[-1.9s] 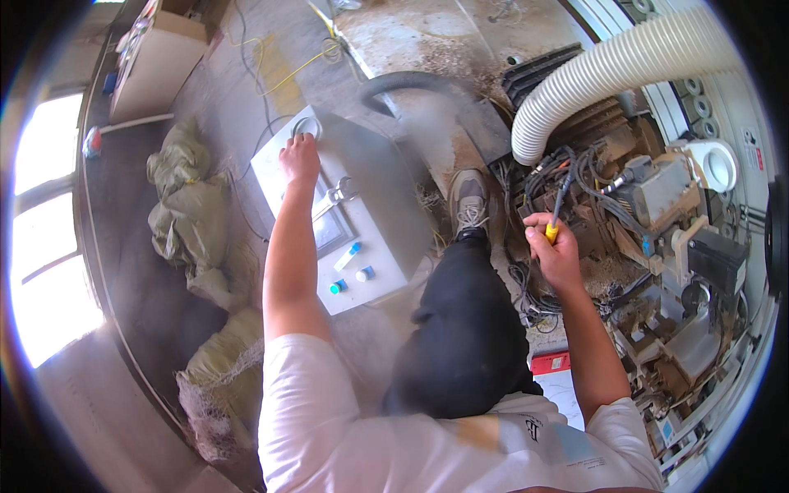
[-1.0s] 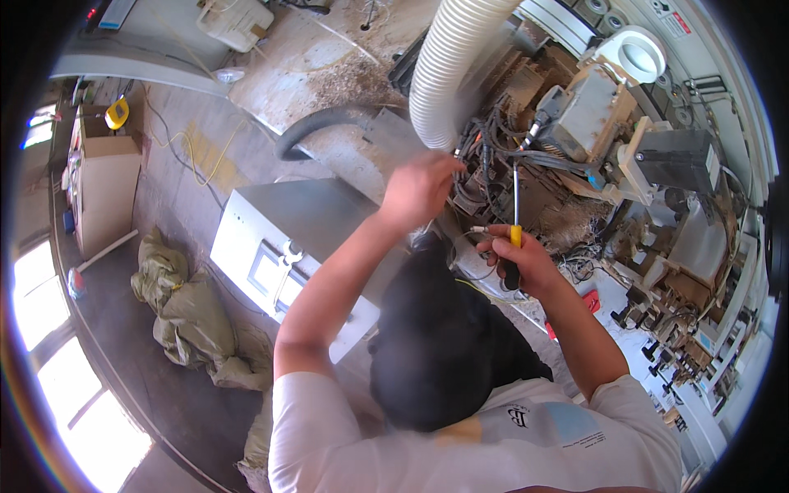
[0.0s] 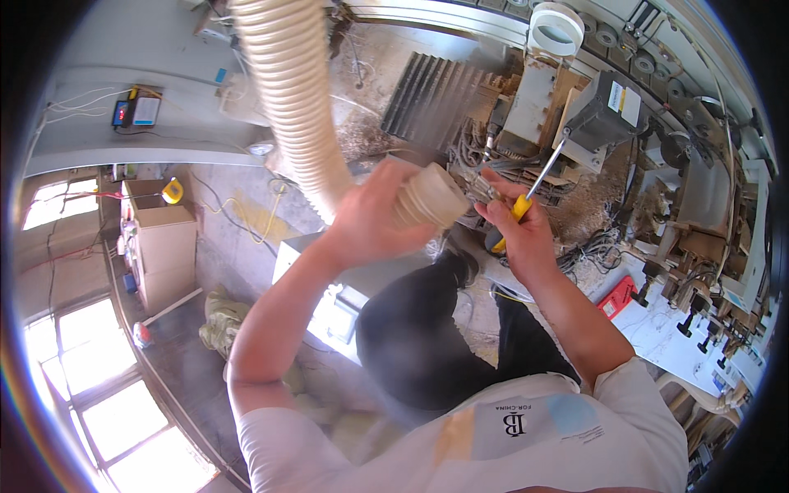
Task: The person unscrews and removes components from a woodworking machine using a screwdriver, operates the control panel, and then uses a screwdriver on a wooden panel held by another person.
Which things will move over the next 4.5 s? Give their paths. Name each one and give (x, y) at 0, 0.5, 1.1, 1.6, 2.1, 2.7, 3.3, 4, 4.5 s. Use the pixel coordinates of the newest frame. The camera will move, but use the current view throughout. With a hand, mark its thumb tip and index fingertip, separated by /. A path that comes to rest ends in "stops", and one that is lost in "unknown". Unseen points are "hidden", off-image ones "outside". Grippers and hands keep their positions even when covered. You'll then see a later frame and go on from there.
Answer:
yellow-handled screwdriver: (523, 205) (540, 214) (544, 185) (528, 190) (534, 181) (637, 215) (622, 210) (608, 198) (614, 169)
metal hose clamp: (481, 191) (491, 187) (498, 170) (491, 169) (480, 127) (514, 52) (531, 46) (531, 45) (535, 36)
white corrugated hose: (298, 111) (327, 76) (349, 43) (357, 41) (332, 13) outside outside outside outside
left hand: (424, 229)/(414, 172) (468, 240)/(456, 156) (490, 223)/(471, 146) (491, 218)/(476, 149) (478, 157)/(451, 99) (509, 69)/(484, 37) (535, 62)/(497, 33) (531, 54)/(501, 36) (535, 44)/(506, 21)
right hand: (494, 206)/(492, 187) (505, 217)/(507, 189) (506, 191)/(513, 176) (496, 190)/(503, 166) (504, 178)/(512, 150) (619, 203)/(612, 202) (610, 197)/(602, 198) (597, 189)/(591, 192) (610, 174)/(613, 168)

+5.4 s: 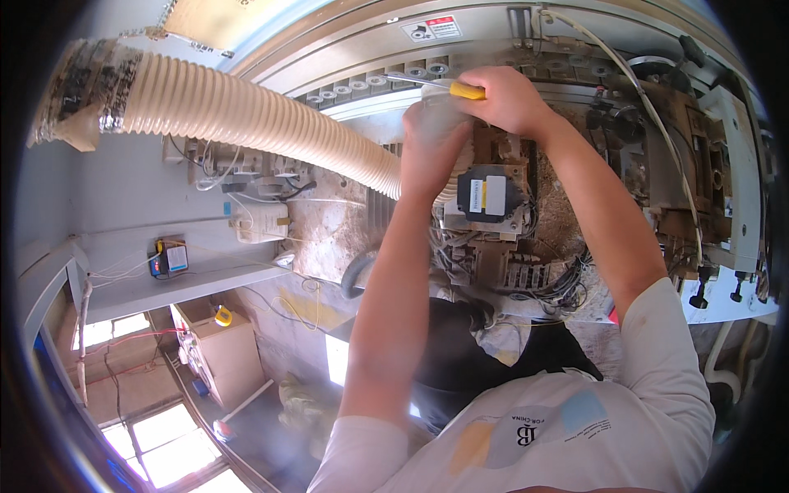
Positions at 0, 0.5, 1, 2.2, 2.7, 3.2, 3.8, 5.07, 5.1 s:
yellow-handled screwdriver: (459, 89) (483, 89) (530, 107) (531, 111) (530, 107) (529, 102) stops
left hand: (468, 127)/(431, 104) (467, 125)/(424, 108) (465, 123)/(449, 105) (470, 121)/(430, 102) (472, 121)/(433, 100) (471, 120)/(433, 99) (471, 121)/(440, 98) stops
right hand: (459, 104)/(464, 89) (488, 101)/(488, 82) (538, 119)/(536, 97) (543, 122)/(538, 103) (550, 115)/(546, 98) (544, 111)/(549, 94) (545, 103)/(552, 89) (574, 80)/(568, 79) (572, 82)/(568, 80)

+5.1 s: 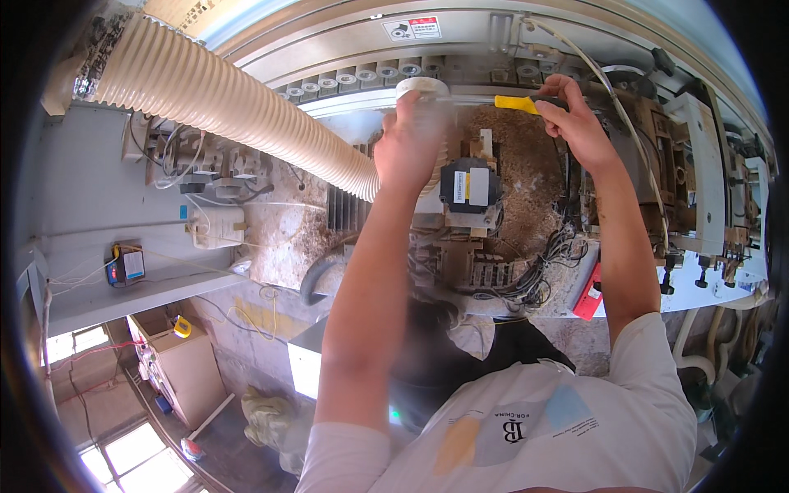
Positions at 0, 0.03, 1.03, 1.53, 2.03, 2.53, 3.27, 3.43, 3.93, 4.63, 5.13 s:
yellow-handled screwdriver: (503, 101) (503, 101) (503, 98) (503, 101) (502, 98) (501, 100) (499, 98) (497, 99) (541, 145) (584, 306) (548, 303)
white corrugated hose: (249, 112) (249, 112) (249, 112) (251, 115) (251, 113) (252, 117) (258, 117) (257, 116) (261, 123) (376, 225) (376, 225)
left hand: (448, 123)/(418, 95) (448, 123)/(418, 95) (441, 133)/(420, 100) (451, 121)/(416, 96) (454, 120)/(417, 94) (452, 121)/(417, 94) (451, 120)/(418, 97) (451, 120)/(417, 97) (425, 114)/(390, 93) (323, 224)/(300, 208) (441, 359)/(435, 346)
right hand: (548, 84)/(540, 83) (546, 85)/(540, 84) (529, 83)/(532, 86) (529, 91)/(532, 100) (531, 98)/(527, 89) (511, 108)/(519, 89) (511, 94)/(521, 107) (508, 91)/(517, 104) (550, 157)/(543, 159) (573, 306)/(576, 307) (540, 307)/(545, 305)

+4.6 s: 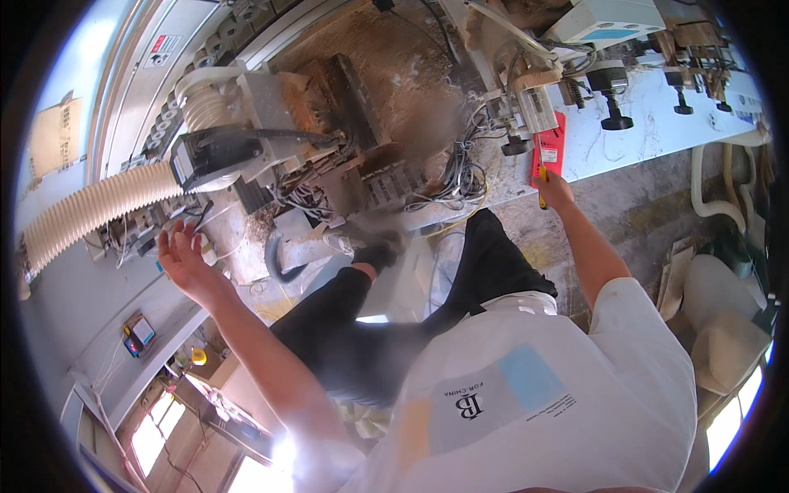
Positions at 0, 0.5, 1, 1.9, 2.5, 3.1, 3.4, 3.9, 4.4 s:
yellow-handled screwdriver: (542, 176) (488, 188) (430, 276) (370, 352) stops
long steel wrench: hidden hidden (327, 348) (330, 351) (310, 339) (306, 348) stops
short steel wrench: hidden hidden (331, 348) (335, 346) (322, 334) (314, 337) (315, 351) stops
left hand: (176, 236)/(167, 230) (348, 298)/(338, 286) (453, 280)/(438, 268) (358, 344)/(347, 343) (332, 344)/(330, 341) (327, 346)/(321, 342) (345, 343)/(338, 340) (451, 303)/(445, 294) (467, 331)/(461, 323)
right hand: (534, 179)/(541, 179) (489, 194)/(496, 189) (455, 266)/(459, 265) (558, 256)/(562, 251) (570, 268)/(573, 261) (569, 268)/(570, 258) (555, 266)/(557, 261) (544, 181)/(560, 169) (532, 147)/(550, 141)

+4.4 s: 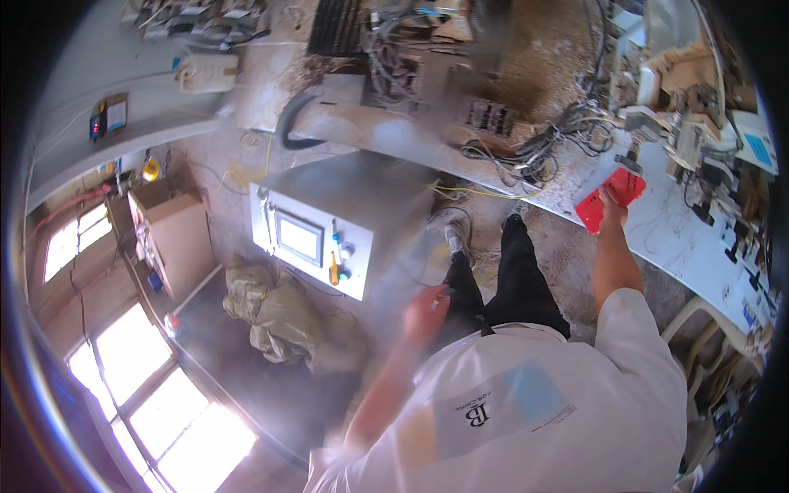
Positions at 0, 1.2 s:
red rectangular panel: (609, 200) (540, 375)
left hand: (445, 300)/(444, 289) (324, 242)/(322, 223)
right hand: (597, 187)/(610, 195) (552, 366)/(566, 357)

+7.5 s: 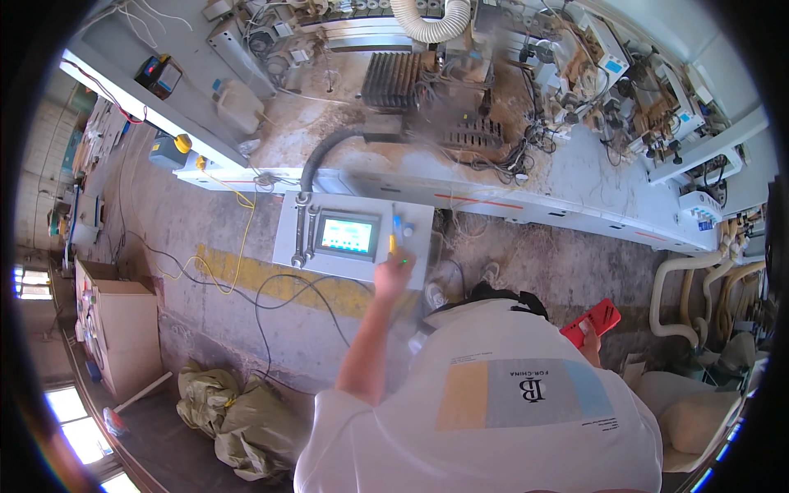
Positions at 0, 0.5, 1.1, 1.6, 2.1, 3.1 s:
red rectangular panel: hidden hidden (583, 272) (508, 195) (299, 225) (151, 191)
left hand: (411, 259)/(409, 257) (420, 265)/(422, 269) (386, 333)/(382, 322) (376, 404)/(374, 408) (292, 398)/(293, 398) (198, 340)/(200, 341)

